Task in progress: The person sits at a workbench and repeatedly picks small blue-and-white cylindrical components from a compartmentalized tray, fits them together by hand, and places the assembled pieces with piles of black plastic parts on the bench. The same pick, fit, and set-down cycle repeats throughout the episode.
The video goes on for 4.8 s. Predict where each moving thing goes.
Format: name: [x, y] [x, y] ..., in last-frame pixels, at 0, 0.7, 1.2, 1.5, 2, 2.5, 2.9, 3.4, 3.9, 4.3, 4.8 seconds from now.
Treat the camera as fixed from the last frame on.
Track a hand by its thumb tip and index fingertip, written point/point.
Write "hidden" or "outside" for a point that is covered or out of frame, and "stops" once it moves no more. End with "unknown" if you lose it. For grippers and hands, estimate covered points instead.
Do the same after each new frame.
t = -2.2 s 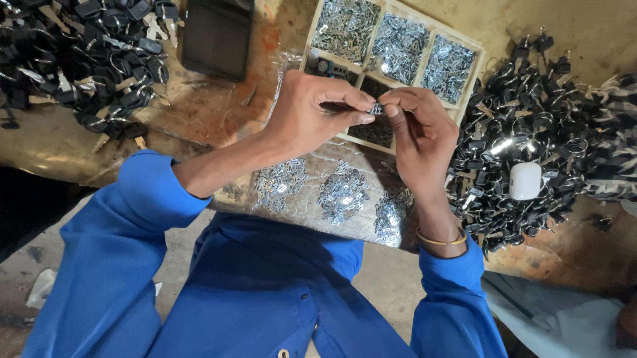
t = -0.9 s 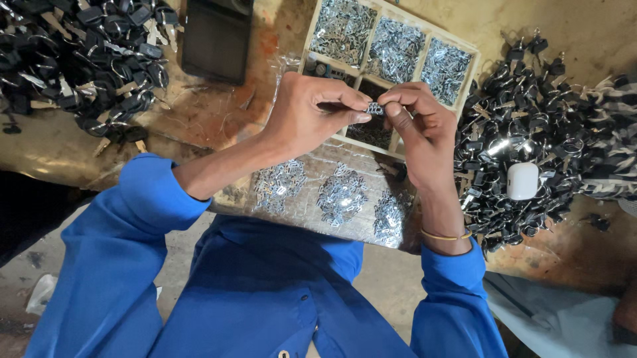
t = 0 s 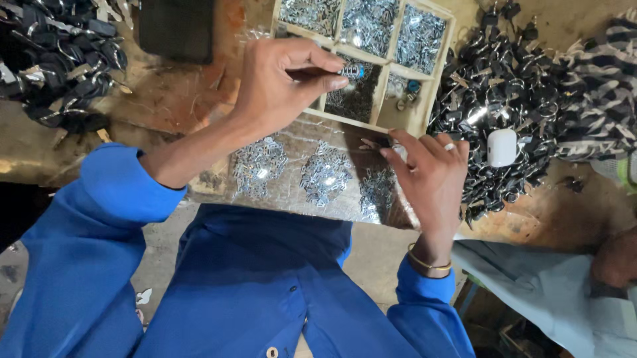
silver lock cylinder with blue cap: [351, 72] [306, 185] [288, 214] [289, 210] [290, 202] [298, 198] [301, 196] [267, 187] [267, 188] [268, 191] [274, 194]
left hand: [343, 77]/[341, 65] [292, 193]/[287, 183] [282, 221]/[281, 207] [283, 218]/[281, 205] [283, 213]/[280, 200] [292, 209]/[289, 196] [290, 211]/[293, 200] [261, 201]/[255, 191] [261, 202]/[255, 191] [263, 203]/[257, 193] [269, 206]/[263, 197]
right hand: [383, 153]/[395, 138] [376, 151]/[380, 138] [317, 219]/[324, 209] [318, 218]/[326, 206] [324, 221]/[329, 221] [313, 206]/[311, 195] [306, 210]/[312, 199] [288, 199]/[301, 171] [280, 216]/[288, 182] [288, 210]/[304, 177] [298, 212]/[302, 199]

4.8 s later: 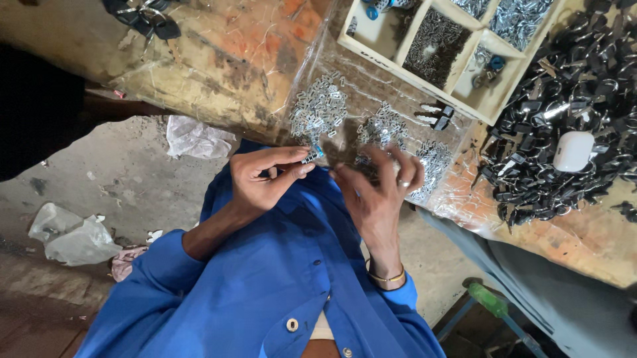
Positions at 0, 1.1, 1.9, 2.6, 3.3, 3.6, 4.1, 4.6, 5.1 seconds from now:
silver lock cylinder with blue cap: [313, 155] [348, 194] [332, 165] [330, 159] [339, 165] [344, 166] [332, 168] [330, 165] [336, 168]
left hand: [305, 166]/[302, 155] [337, 202]/[340, 192] [320, 177]/[322, 165] [316, 170]/[320, 157] [330, 176]/[331, 160] [330, 177]/[333, 163] [319, 176]/[324, 162] [318, 175]/[321, 161] [325, 179]/[328, 163]
right hand: [333, 178]/[340, 165] [369, 189]/[377, 176] [355, 200]/[362, 194] [332, 173]/[335, 158] [355, 174]/[362, 171] [347, 180]/[366, 174] [346, 181]/[352, 174] stops

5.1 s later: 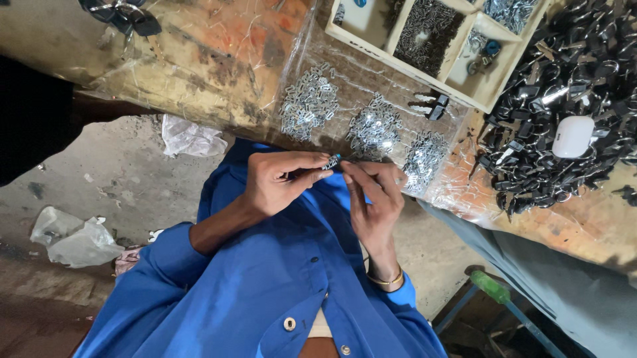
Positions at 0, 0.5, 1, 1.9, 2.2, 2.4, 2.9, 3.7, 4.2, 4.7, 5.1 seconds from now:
silver lock cylinder with blue cap: [331, 162] [335, 165] [332, 169] [335, 157] [337, 159] [343, 175] [338, 172] [330, 162] [330, 233] hidden hidden
pair of black-headed keys on a ring: [433, 105] [433, 105] [433, 105] [433, 105] [433, 105] [433, 105] [406, 131] [366, 169] [364, 229] hidden hidden
left hand: [321, 174]/[324, 158] [318, 177]/[324, 168] [318, 179]/[321, 165] [324, 169]/[324, 155] [322, 171]/[328, 162] [325, 182]/[331, 174] [339, 176]/[343, 148] [328, 166]/[330, 152] [323, 202]/[321, 181] [324, 184]/[327, 161] [342, 95]/[343, 78]
right hand: [343, 174]/[345, 164] [334, 182]/[346, 165] [370, 183]/[389, 166] [342, 169]/[348, 156] [335, 174]/[350, 157] [331, 185]/[346, 171] [427, 130]/[443, 124] [361, 174]/[372, 163] [356, 199]/[365, 186] [490, 93]/[514, 57] [504, 135]/[512, 116]

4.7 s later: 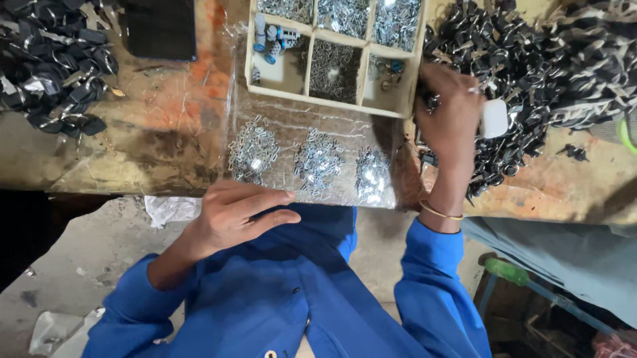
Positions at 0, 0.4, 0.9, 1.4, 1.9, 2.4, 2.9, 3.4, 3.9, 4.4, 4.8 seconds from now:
silver lock cylinder with blue cap: hidden hidden hidden hidden [334, 77] [340, 62] [340, 61] [339, 71] [339, 74] stops
pair of black-headed keys on a ring: hidden hidden [442, 133] [380, 128] [364, 132] stops
left hand: [293, 218]/[287, 196] [284, 136]/[280, 122] [252, 66]/[256, 57] [286, 74]/[272, 50] [335, 73]/[330, 65] [332, 70]/[336, 50] [333, 73]/[335, 51] [336, 83]/[335, 63] [339, 86]/[334, 67] stops
right hand: [421, 98]/[427, 65] [445, 130]/[444, 113] [443, 137]/[448, 126] [386, 133]/[391, 125] [385, 130]/[385, 117] [350, 90]/[354, 81] [353, 72]/[361, 60] [355, 74]/[353, 63] [351, 74]/[348, 65] [353, 72]/[355, 65] [347, 75]/[349, 68]

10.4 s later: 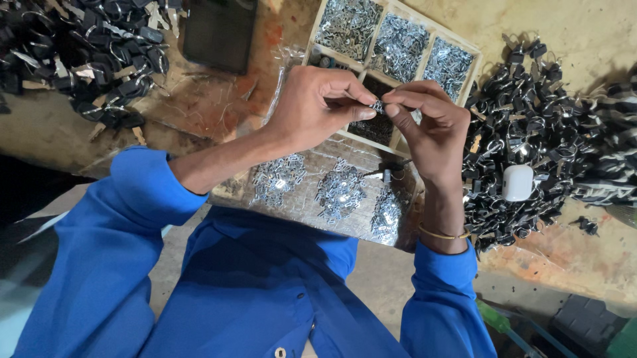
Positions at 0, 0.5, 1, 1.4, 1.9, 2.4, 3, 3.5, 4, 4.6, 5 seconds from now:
silver lock cylinder with blue cap: [377, 105] [377, 106] [381, 105] [383, 104] [381, 94] [299, 149] [294, 211] [312, 212] [313, 212] [304, 209] [308, 210]
left hand: [370, 113]/[372, 103] [370, 113]/[371, 103] [372, 112]/[372, 102] [370, 110]/[372, 100] [371, 98]/[368, 87] [289, 158]/[283, 142] [285, 222]/[284, 207] [305, 223]/[305, 208] [305, 223]/[305, 212] [296, 219]/[296, 206] [301, 221]/[299, 207]
right hand: [386, 110]/[388, 95] [387, 109]/[386, 95] [391, 106]/[392, 98] [403, 102]/[410, 89] [389, 187]/[405, 190] [289, 218]/[309, 182] [321, 228]/[319, 221] [323, 225]/[326, 218] [318, 224]/[322, 218] [320, 224]/[322, 220] [315, 218]/[325, 212]

